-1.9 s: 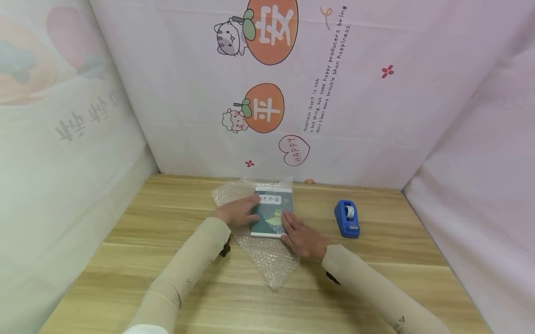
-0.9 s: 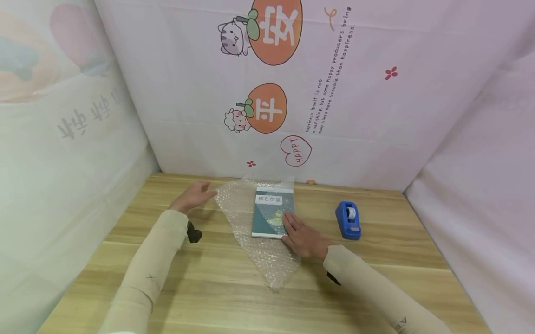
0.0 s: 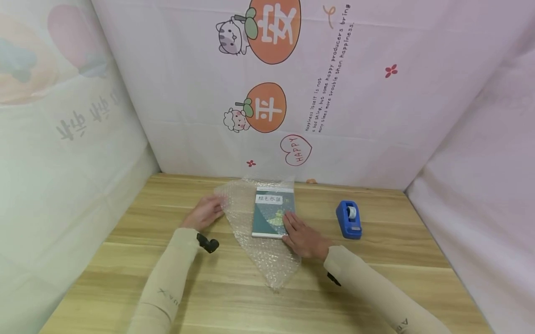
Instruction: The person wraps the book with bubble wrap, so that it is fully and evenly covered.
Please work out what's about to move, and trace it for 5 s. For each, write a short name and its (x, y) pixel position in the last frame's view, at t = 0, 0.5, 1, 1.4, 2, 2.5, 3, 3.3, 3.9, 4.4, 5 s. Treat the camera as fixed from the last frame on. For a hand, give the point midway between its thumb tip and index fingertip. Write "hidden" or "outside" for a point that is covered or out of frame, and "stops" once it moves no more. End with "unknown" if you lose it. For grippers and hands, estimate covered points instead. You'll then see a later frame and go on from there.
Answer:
clear bubble wrap sheet: (262, 227) (264, 226) (266, 226) (271, 226) stops
left hand: (232, 198) (237, 199) (241, 194) (252, 190) (264, 193) (270, 195) (270, 201) (276, 201) (276, 211) (278, 214) (278, 214)

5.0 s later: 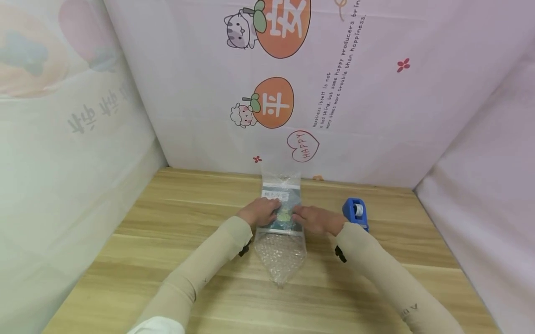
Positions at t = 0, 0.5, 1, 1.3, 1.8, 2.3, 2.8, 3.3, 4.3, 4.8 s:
clear bubble wrap sheet: (280, 225) (280, 224) (280, 224) (280, 224) (280, 225) (280, 225) (281, 219) (281, 209) stops
left hand: (284, 211) (284, 210) (284, 210) (283, 217) (288, 267) (289, 270) (285, 255) (288, 228) (285, 200) (286, 203)

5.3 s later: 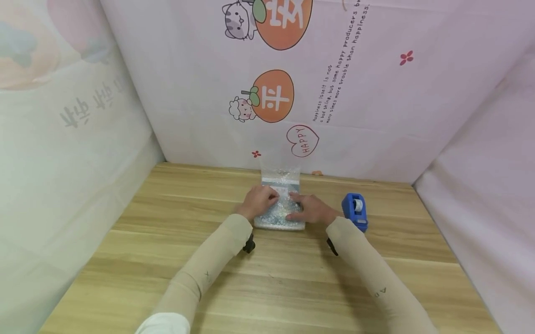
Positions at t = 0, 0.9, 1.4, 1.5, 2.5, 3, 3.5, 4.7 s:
left hand: (284, 199) (287, 222) stops
right hand: (293, 205) (293, 206) (293, 206) (293, 205) (293, 204) (293, 200) (297, 185) (303, 171)

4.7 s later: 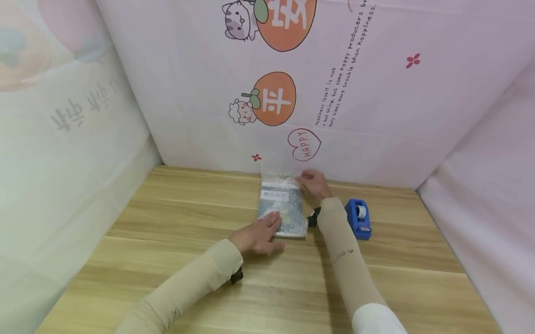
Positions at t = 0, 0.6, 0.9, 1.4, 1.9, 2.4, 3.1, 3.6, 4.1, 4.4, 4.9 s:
right hand: (305, 175) (303, 173) (300, 168) (286, 168) (287, 172) (287, 190) (288, 205) (289, 208) (291, 214) (287, 218) (287, 216)

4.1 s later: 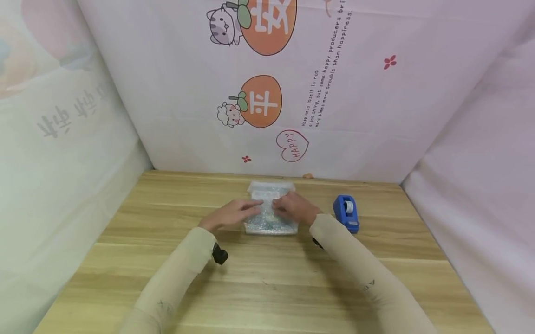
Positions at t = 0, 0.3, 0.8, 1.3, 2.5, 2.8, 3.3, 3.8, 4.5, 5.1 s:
right hand: (281, 212) (277, 217) (277, 215) (279, 215) (295, 204) (307, 204) (333, 207) (357, 214) (357, 221) (357, 224)

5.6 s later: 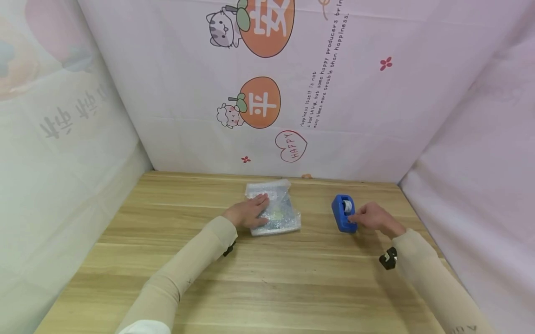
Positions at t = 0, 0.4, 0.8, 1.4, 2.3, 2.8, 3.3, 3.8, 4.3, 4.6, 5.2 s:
right hand: (359, 223) (359, 222) (358, 222) (358, 223) (360, 226) (362, 229) (362, 232) (359, 239) stops

